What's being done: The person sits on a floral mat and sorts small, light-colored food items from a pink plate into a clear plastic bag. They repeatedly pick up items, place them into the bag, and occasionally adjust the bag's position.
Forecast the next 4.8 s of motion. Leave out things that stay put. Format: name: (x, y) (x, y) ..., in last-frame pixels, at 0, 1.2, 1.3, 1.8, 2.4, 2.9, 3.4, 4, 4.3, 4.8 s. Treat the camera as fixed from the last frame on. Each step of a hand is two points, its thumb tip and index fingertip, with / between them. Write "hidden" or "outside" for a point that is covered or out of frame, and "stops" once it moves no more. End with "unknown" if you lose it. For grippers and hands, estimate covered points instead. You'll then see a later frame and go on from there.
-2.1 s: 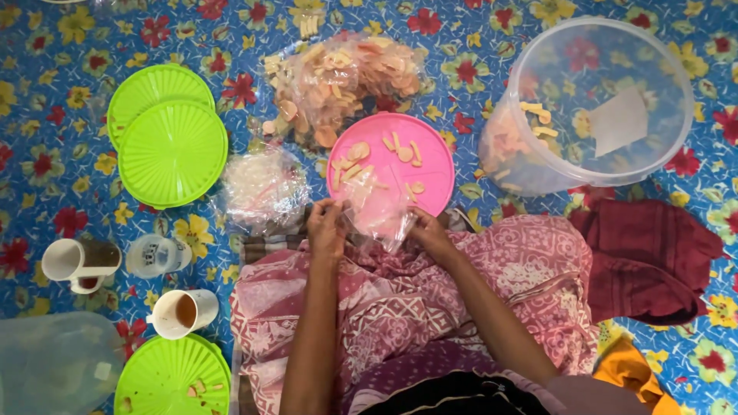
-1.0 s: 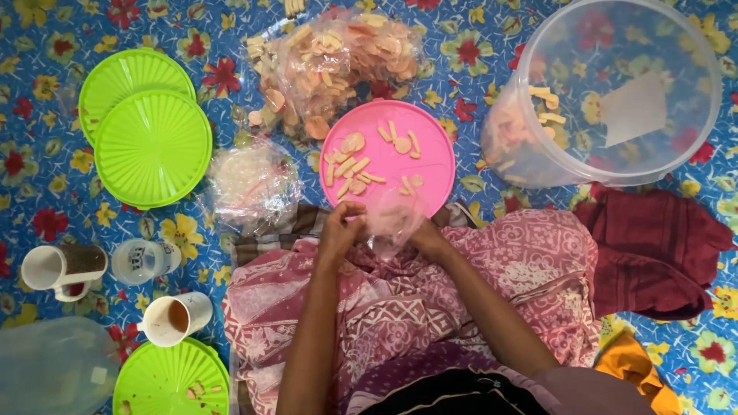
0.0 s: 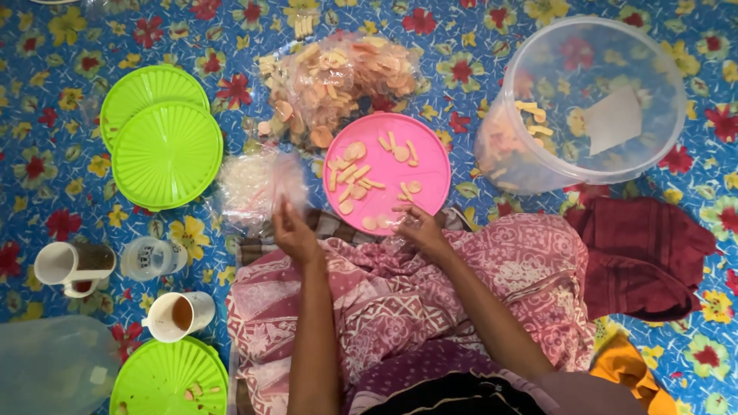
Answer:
small clear plastic bag: (394, 233) (394, 230) (394, 231) (401, 231) (398, 233) (393, 236) (394, 234) (389, 227) (386, 213) (386, 214)
bunch of empty clear plastic bags: (288, 187) (326, 191) (318, 192) (322, 203) (293, 193) (290, 198) stops
left hand: (293, 204)/(290, 199) (333, 202)/(321, 187) (320, 205)/(289, 192) (309, 214)/(295, 198) (312, 213)/(307, 204) (394, 226)/(388, 217) (387, 222)/(385, 222) (386, 214)/(382, 216) (370, 212)/(366, 198) (369, 217)/(358, 196)
right hand: (389, 232)/(393, 206) (395, 223)/(397, 217) (398, 220)/(399, 214) (402, 218)/(403, 210) (402, 218)/(402, 214) (397, 227)/(396, 224) (395, 223)/(398, 219) (400, 221)/(389, 218) (403, 219)/(398, 212) (408, 227)/(401, 218)

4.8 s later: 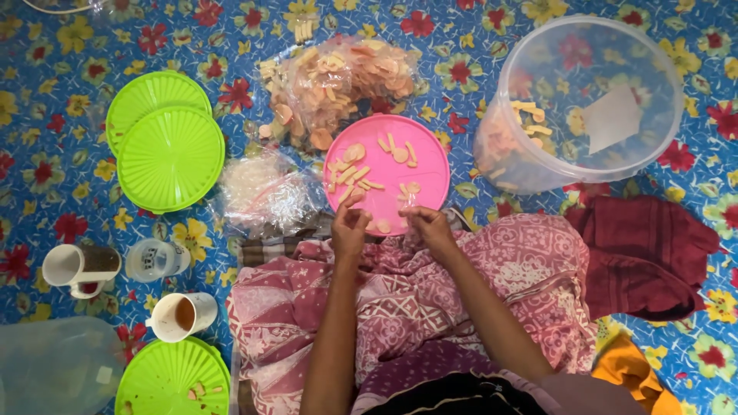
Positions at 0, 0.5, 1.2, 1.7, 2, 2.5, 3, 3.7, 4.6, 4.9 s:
small clear plastic bag: (386, 212) (383, 216) (392, 222) (384, 213) (356, 192) (353, 187) (366, 196) (392, 212) stops
round pale orange crackers: (354, 152) (354, 152) (354, 152) (354, 152) (354, 152) (358, 158) (383, 181) (398, 209) (392, 218) (391, 213)
left hand: (369, 215)/(359, 195) (367, 211)/(361, 196) (393, 230)/(387, 211) (376, 211)/(372, 205) (348, 197)/(343, 193) (350, 195)/(344, 191) (359, 199)/(353, 193) (385, 217)/(382, 208) (391, 226)/(387, 205) (387, 220)/(385, 202)
right hand: (408, 224)/(401, 216) (417, 226)/(404, 217) (402, 237)/(396, 233) (397, 211)/(393, 205) (379, 174)/(371, 168) (363, 170)/(353, 157) (393, 183)/(386, 166) (404, 212)/(402, 201) (397, 219)/(401, 212) (400, 208)/(404, 204)

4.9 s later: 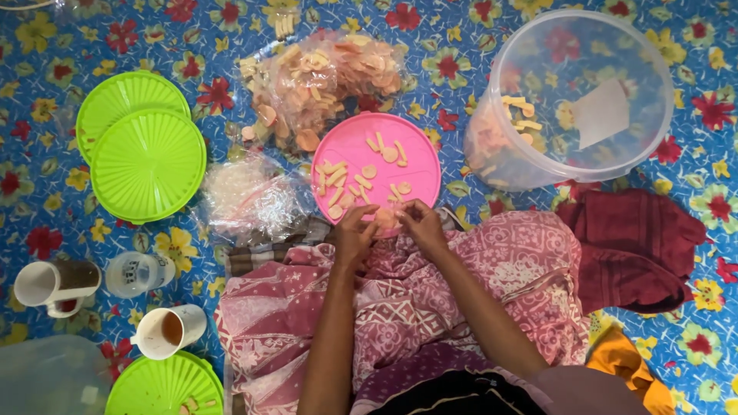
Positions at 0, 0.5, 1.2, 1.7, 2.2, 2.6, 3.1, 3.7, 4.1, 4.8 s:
small clear plastic bag: (386, 218) (383, 218) (360, 202) (362, 204) (373, 216) (384, 221) stops
round pale orange crackers: (386, 218) (381, 218) (358, 203) (360, 205) (372, 218) (383, 223) (381, 220) (376, 218) (374, 217) hidden
left hand: (382, 226)/(379, 207) (380, 221)/(376, 202) (359, 208)/(346, 191) (359, 210)/(350, 194) (369, 218)/(364, 200) (378, 224)/(373, 206) (376, 225)/(364, 197) (376, 219)/(357, 190) (375, 215)/(349, 187) (385, 216)/(377, 202)
right hand: (395, 212)/(398, 208) (395, 209)/(397, 204) (375, 182)/(368, 168) (385, 201)/(388, 195) (401, 211)/(403, 204) (397, 218)/(399, 211) (392, 220)/(395, 206) (390, 218)/(393, 205) (385, 215)/(388, 207) (389, 215)/(389, 212)

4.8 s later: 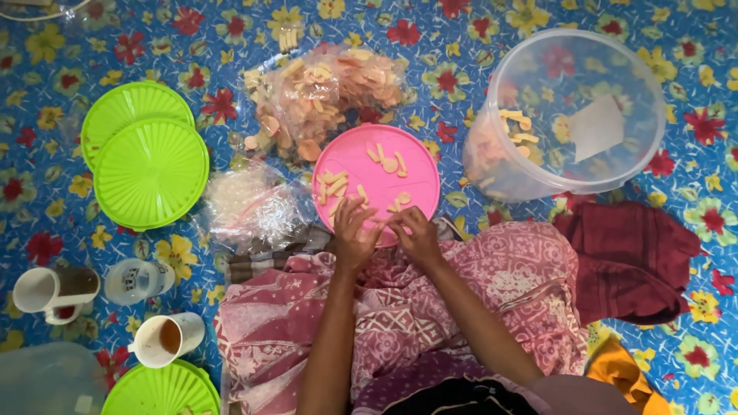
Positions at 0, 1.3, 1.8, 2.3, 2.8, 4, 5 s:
small clear plastic bag: (378, 226) (380, 230) (380, 229) (382, 225) (365, 195) (298, 79) (298, 79)
round pale orange crackers: hidden hidden hidden hidden (370, 196) (297, 79) (297, 79)
left hand: (384, 225)/(375, 211) (377, 227)/(373, 228) (374, 222)/(371, 226) (372, 220)/(369, 219) (356, 198)/(354, 196) (264, 221)/(255, 218) (309, 222)/(300, 213)
right hand: (388, 224)/(388, 220) (394, 226)/(399, 225) (393, 220)/(401, 222) (396, 212)/(400, 210) (401, 211)/(404, 204) (400, 216)/(401, 210) (398, 223)/(398, 216)

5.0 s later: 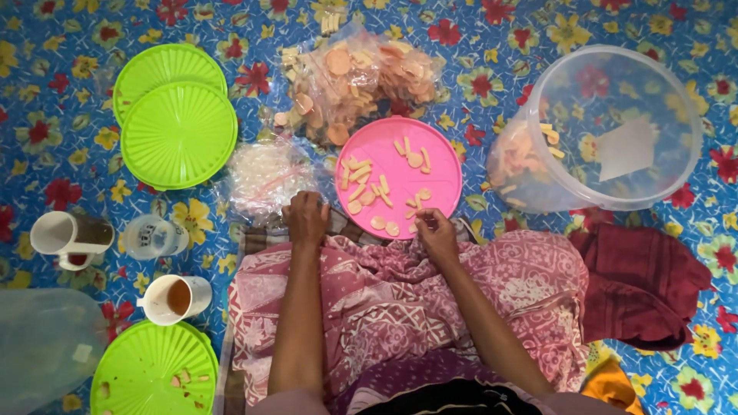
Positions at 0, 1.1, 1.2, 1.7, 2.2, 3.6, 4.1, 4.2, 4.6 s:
bunch of empty clear plastic bags: (294, 187) (304, 184) (307, 183) (377, 215) (381, 232) (297, 198) stops
small clear plastic bag: hidden hidden hidden (387, 219) (393, 233) (414, 230) (407, 238) (406, 239) (401, 241)
left hand: (327, 207)/(320, 197) (294, 196)/(281, 178) (297, 196)/(280, 176) (366, 222)/(350, 191) (378, 231)/(374, 223) (318, 207)/(295, 194) (402, 231)/(400, 209) (399, 233)/(401, 221) (390, 225)/(388, 212)
right hand: (416, 220)/(417, 213) (409, 215)/(411, 209) (409, 215)/(411, 209) (417, 212)/(411, 207) (405, 225)/(405, 220) (424, 206)/(422, 208) (412, 220)/(411, 221) (409, 222)/(408, 222) (409, 231)/(410, 226)

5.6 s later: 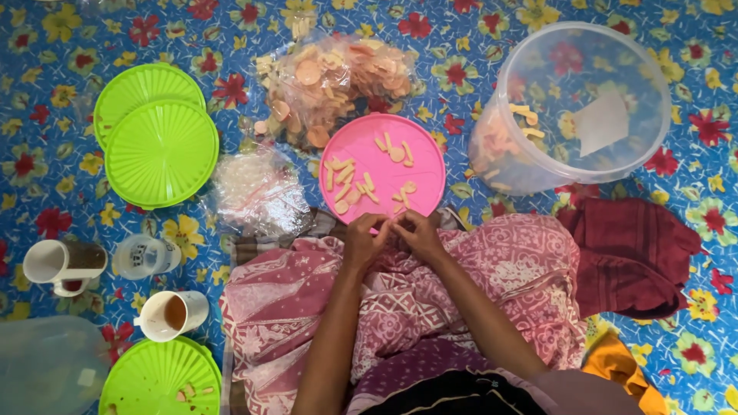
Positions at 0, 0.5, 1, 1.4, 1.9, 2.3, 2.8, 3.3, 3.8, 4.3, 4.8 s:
small clear plastic bag: (389, 231) (390, 223) (386, 225) (382, 216) (382, 215) (389, 216) (377, 205) (359, 196) (350, 190) (343, 190) (349, 199)
pale yellow cracker stick: (399, 197) (399, 197) (399, 197) (399, 197) (399, 197) (399, 197) hidden hidden hidden (372, 196) (377, 201)
left hand: (390, 222)/(389, 217) (382, 216)/(379, 216) (385, 218)/(381, 219) (374, 218)/(367, 197) (370, 216)/(362, 200) (385, 226)/(380, 208) (369, 215)/(364, 198) (348, 198)/(340, 184) (343, 196)/(337, 183) (340, 192)/(333, 181) (346, 200)/(342, 188)
right hand: (389, 225)/(392, 221) (395, 215)/(396, 215) (401, 221)/(388, 219) (403, 226)/(398, 223) (412, 230)/(399, 223) (409, 228)/(395, 217) (402, 217)/(385, 207) (381, 201)/(363, 198) (367, 185)/(358, 179) (370, 202)/(369, 190) (380, 206)/(378, 197)

